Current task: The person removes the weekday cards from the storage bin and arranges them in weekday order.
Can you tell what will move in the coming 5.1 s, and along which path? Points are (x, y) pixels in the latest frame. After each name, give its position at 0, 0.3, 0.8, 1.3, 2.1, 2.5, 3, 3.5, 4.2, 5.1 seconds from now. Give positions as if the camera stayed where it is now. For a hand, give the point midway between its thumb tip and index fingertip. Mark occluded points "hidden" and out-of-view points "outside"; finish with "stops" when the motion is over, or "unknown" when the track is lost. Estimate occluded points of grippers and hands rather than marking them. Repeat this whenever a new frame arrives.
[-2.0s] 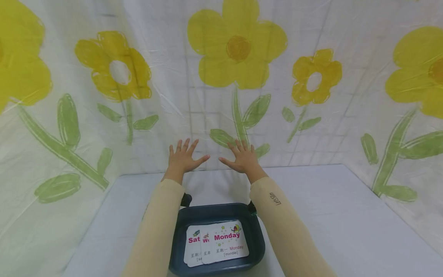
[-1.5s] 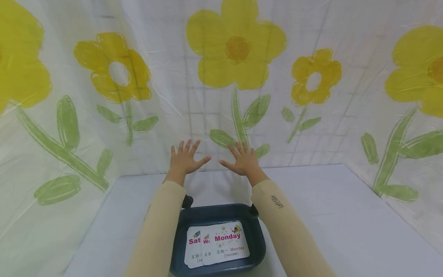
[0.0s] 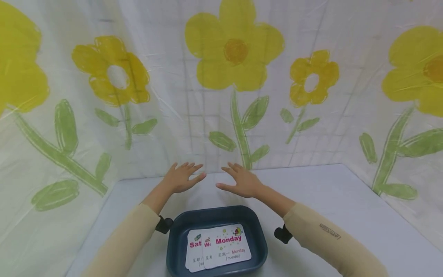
Monday card: (230, 244) (230, 244) (230, 244) (230, 244) (230, 244) (230, 244) (230, 244) (231, 245) (230, 243) (233, 229)
left hand: (200, 170) (198, 177) (188, 190) (179, 201) (173, 221) (172, 228) stops
right hand: (218, 177) (221, 183) (230, 193) (229, 205) (224, 227) (222, 237) (222, 245) (221, 247) (219, 244) (223, 230)

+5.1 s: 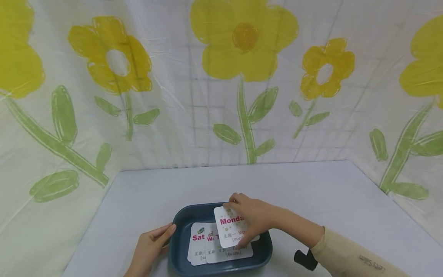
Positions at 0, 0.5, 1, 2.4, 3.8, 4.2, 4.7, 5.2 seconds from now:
Monday card: (237, 225) (260, 209) (279, 201) (267, 191) stops
right hand: (226, 226) (250, 211) (269, 203) (260, 192) (247, 191) (230, 202) (218, 219) (219, 237)

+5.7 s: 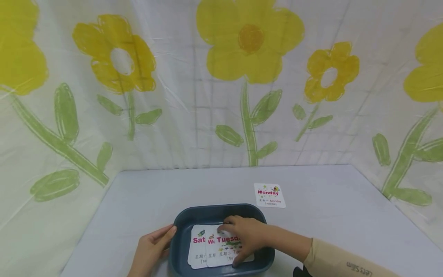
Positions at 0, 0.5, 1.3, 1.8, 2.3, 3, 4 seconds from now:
Tuesday card: (233, 243) (233, 244) (237, 230) (261, 217) (290, 216) (302, 213) (300, 195)
right hand: (221, 248) (222, 250) (225, 237) (249, 223) (278, 220) (291, 218) (291, 201)

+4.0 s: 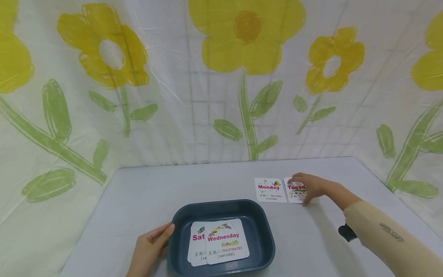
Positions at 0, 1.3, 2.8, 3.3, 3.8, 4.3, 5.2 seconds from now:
right hand: (292, 196) (291, 194) (257, 206) (239, 216) (221, 231) (214, 238) (212, 247)

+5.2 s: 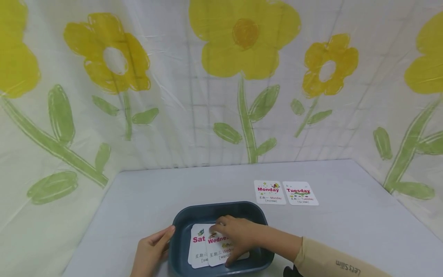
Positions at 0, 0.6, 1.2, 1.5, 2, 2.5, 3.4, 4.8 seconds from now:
Wednesday card: (227, 243) (224, 241) (231, 233) (249, 222) (274, 216) (291, 215) (319, 215) (330, 193)
right hand: (213, 249) (212, 247) (220, 240) (239, 230) (264, 224) (280, 222) (307, 221) (320, 198)

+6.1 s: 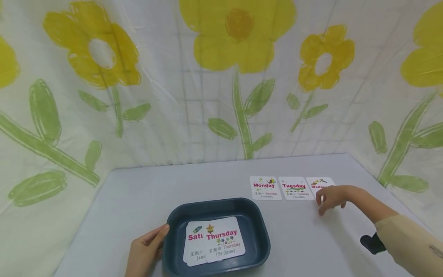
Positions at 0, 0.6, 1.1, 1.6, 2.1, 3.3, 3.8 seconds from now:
right hand: (316, 210) (299, 219) (267, 219) (237, 222) (221, 232) (213, 245) (211, 243)

